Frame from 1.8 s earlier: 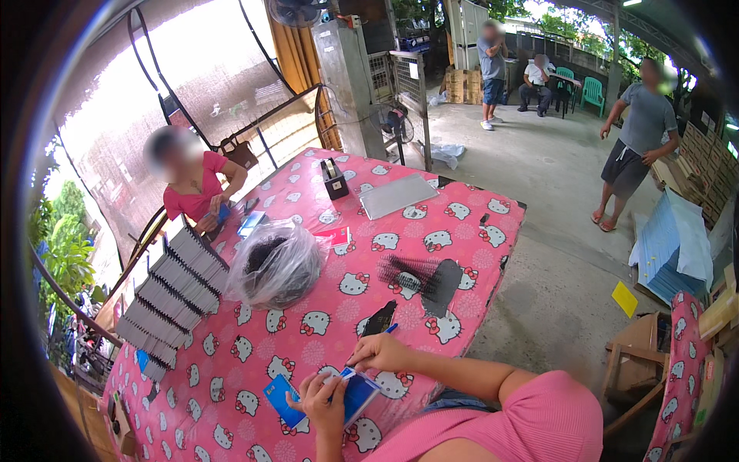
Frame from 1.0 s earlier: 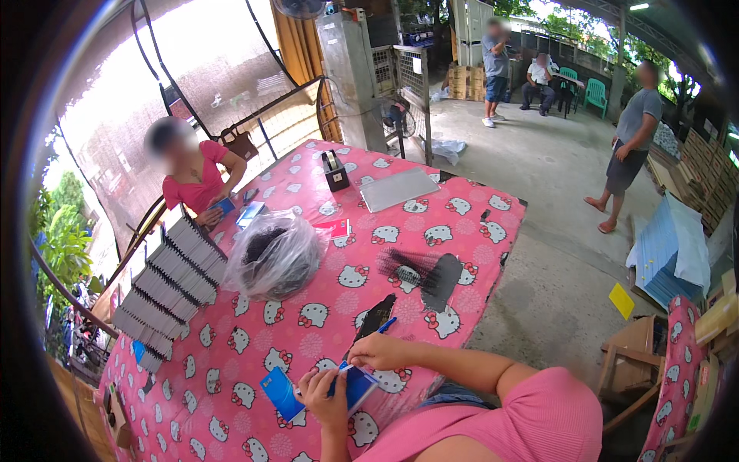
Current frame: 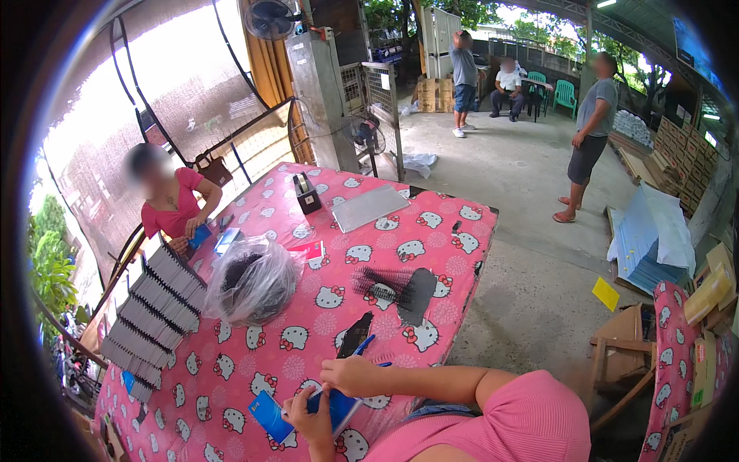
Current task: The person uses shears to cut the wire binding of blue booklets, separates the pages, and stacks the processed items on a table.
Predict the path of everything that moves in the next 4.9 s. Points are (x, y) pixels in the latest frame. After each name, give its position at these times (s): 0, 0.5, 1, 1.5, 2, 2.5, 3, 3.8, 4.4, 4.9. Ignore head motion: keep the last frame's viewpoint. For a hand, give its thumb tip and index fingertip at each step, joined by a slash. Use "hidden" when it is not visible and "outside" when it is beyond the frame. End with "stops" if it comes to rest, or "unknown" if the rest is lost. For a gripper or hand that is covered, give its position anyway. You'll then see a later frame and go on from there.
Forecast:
blue-handled cutting pliers: (364, 348) (364, 348) (364, 348) (364, 348) (364, 348) (364, 348) (364, 348) (364, 348) (358, 360) (323, 372)
blue booklet: (319, 398) (327, 397) (327, 396) (325, 393) (318, 398) (306, 405) (313, 413) (326, 381) (289, 379) (296, 373)
black spiral binding coil: hidden hidden hidden hidden hidden hidden hidden (315, 373) (283, 371) (293, 364)
left hand: (326, 395)/(313, 389) (332, 398)/(320, 391) (331, 398)/(321, 392) (335, 392)/(317, 380) (328, 397)/(308, 375) (311, 404)/(300, 393) (304, 409)/(296, 399) (308, 396)/(299, 394) (275, 391)/(266, 388) (285, 385)/(275, 382)
right hand: (328, 391)/(325, 376) (342, 393)/(340, 381) (340, 394)/(342, 380) (344, 400)/(344, 387) (339, 402)/(340, 392) (332, 410)/(326, 395) (321, 417)/(319, 402) (319, 340)/(317, 328) (361, 371)/(355, 348) (332, 381)/(326, 361)

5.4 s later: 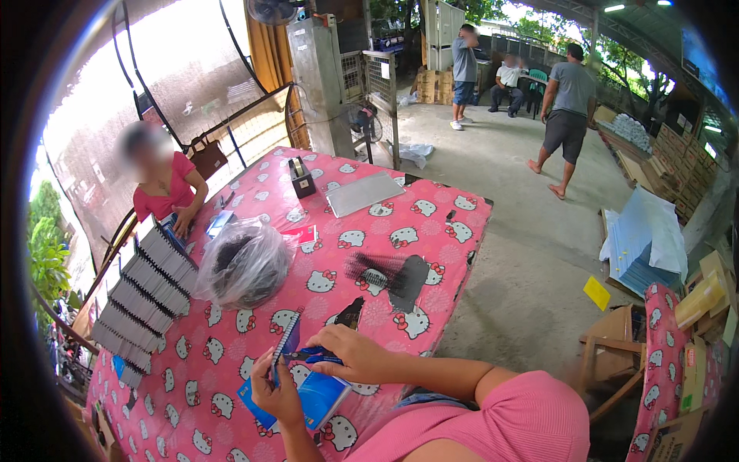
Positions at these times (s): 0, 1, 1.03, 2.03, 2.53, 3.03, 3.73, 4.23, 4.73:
blue-handled cutting pliers: (309, 356) (280, 364) (279, 368) (339, 330) (326, 317) (305, 333) (314, 324) (306, 329) (315, 332)
blue booklet: (286, 346) (269, 340) (267, 344) (322, 352) (322, 373) (301, 399) (298, 399) (299, 398) (307, 396)
black spiral binding coil: (285, 337) (281, 314) (277, 318) (311, 348) (327, 361) (327, 383) (325, 379) (325, 378) (331, 380)
left hand: (279, 360)/(270, 357) (281, 338)/(268, 328) (280, 340)/(267, 330) (335, 364)/(314, 342) (301, 347)/(292, 315) (300, 354)/(288, 316) (296, 356)/(284, 330) (296, 355)/(284, 333) (299, 358)/(286, 339)
right hand: (316, 372)/(312, 346) (317, 358)/(308, 329) (316, 360)/(307, 329) (331, 350)/(331, 331) (332, 343)/(325, 309) (329, 336)/(303, 311) (331, 332)/(318, 300) (323, 331)/(304, 308) (328, 344)/(315, 316)

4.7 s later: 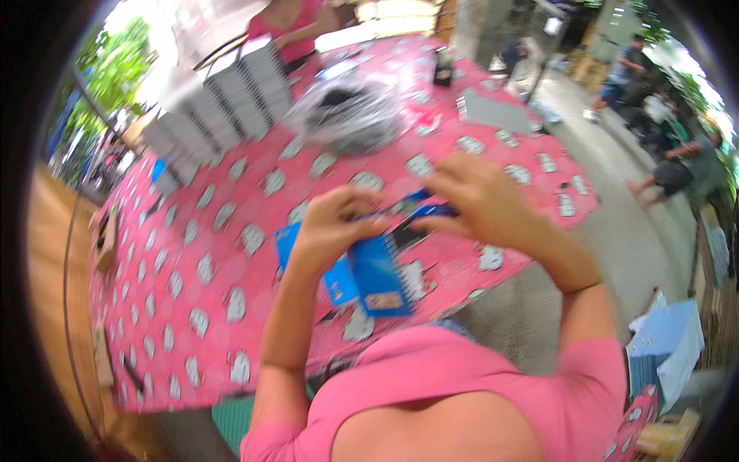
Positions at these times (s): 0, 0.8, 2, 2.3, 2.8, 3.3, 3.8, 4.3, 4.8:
blue-handled cutting pliers: (420, 206) (452, 230) stops
blue booklet: (378, 269) (321, 197) (298, 245) stops
blue booklet: (341, 283) (341, 283) (341, 283) (366, 276) (371, 275) (378, 265) (381, 261) (381, 260) (374, 266)
black spiral binding coil: (400, 264) (323, 168) hidden hidden hidden hidden hidden hidden hidden
black spiral binding coil: hidden hidden (461, 173) (459, 174) (448, 180) (392, 262) (388, 269) (392, 270) hidden
left hand: (381, 224)/(377, 197) (271, 178)/(267, 170) (357, 212)/(355, 199) (361, 258)/(357, 247) (356, 253)/(352, 241) (369, 263)/(363, 257) stops
right hand: (426, 224)/(431, 189) (357, 217)/(355, 187) (468, 189)/(471, 182) (464, 183)/(467, 178) (439, 190)/(440, 189) (379, 247)/(381, 242) (378, 260)/(378, 250) (383, 263)/(377, 256) (377, 253)/(381, 246)

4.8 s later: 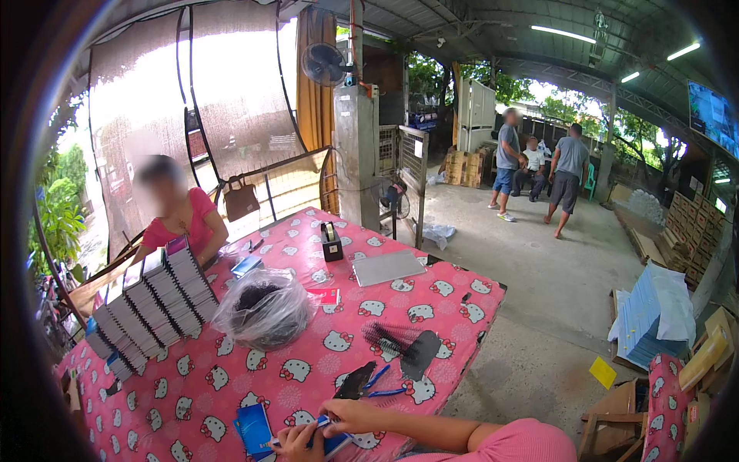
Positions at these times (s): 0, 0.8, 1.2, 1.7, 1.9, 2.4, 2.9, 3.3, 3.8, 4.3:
blue booklet: (315, 431) (308, 434) (310, 430) (315, 428) (317, 425) (311, 426) (300, 434) (309, 437) (308, 440) (303, 439)
left hand: (319, 428)/(313, 426) (314, 434)/(306, 427) (313, 433)/(304, 426) (322, 433)/(310, 425) (324, 433)/(311, 419) (315, 432)/(305, 413) (303, 437)/(294, 428) stops
right hand: (324, 422)/(326, 415) (320, 430)/(319, 417) (319, 431)/(322, 420) (334, 435)/(337, 424) (334, 435)/(338, 425) (327, 438)/(327, 428) (316, 443)/(317, 431) (316, 440)/(315, 431) (313, 443)/(315, 429) (299, 434)/(298, 430)

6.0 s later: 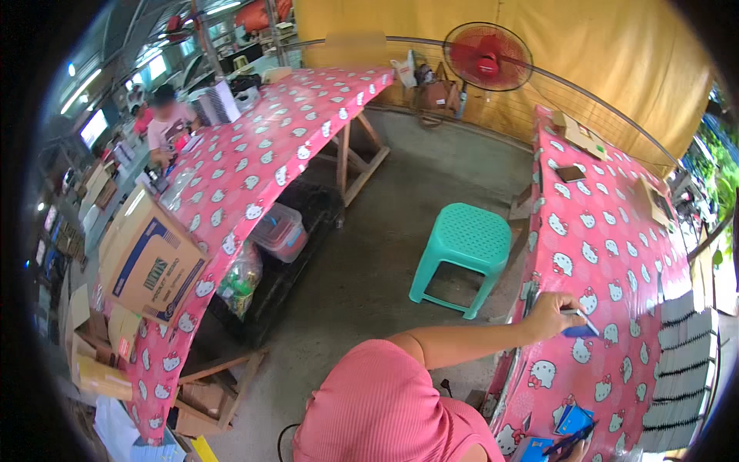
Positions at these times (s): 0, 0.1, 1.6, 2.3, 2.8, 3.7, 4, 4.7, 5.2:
blue-handled cutting pliers: (568, 442) (569, 430) outside outside outside hidden hidden outside outside
blue booklet: (580, 323) (572, 312) outside outside outside outside outside (591, 428) (590, 430)
left hand: (580, 323)/(581, 312) (573, 312)/(573, 302) outside outside outside outside outside (562, 426)/(565, 424) unknown
right hand: (574, 436)/(583, 431) (574, 423)/(583, 416) outside outside outside outside outside outside outside

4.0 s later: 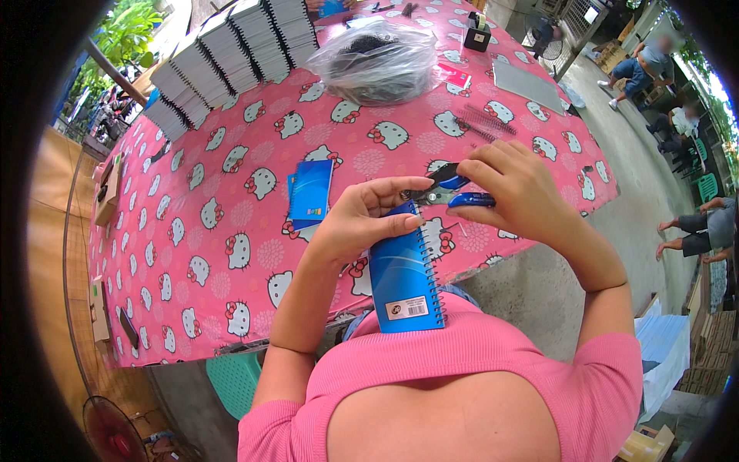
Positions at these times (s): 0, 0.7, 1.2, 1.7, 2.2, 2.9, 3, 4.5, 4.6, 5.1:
blue-handled cutting pliers: (456, 193) (460, 188) (495, 189) stops
blue booklet: (405, 269) (316, 180) stops
blue booklet: (374, 234) (374, 234) (374, 234) (379, 231) (377, 227) (396, 209) (396, 210) (387, 209) (389, 209) (397, 206)
black spiral binding coil: hidden hidden (480, 160) (447, 172) (422, 191) (414, 227) (413, 228) hidden hidden hidden
left hand: (422, 221)/(424, 183) (333, 212)/(329, 208) (364, 31)/(348, 12) (372, 209)/(366, 205) (373, 209)/(369, 199) (392, 215)/(385, 211) (393, 213)/(386, 209) (387, 220)/(382, 211) (388, 221)/(383, 211) (391, 222)/(387, 197)
right hand: (462, 212)/(465, 171) (440, 213)/(453, 188) (473, 168)/(481, 157) (449, 170)/(453, 163) (423, 189)/(423, 187) (407, 210)/(405, 203) (407, 212)/(404, 205) (397, 214)/(405, 207) (404, 213)/(412, 205) (407, 234)/(416, 222)

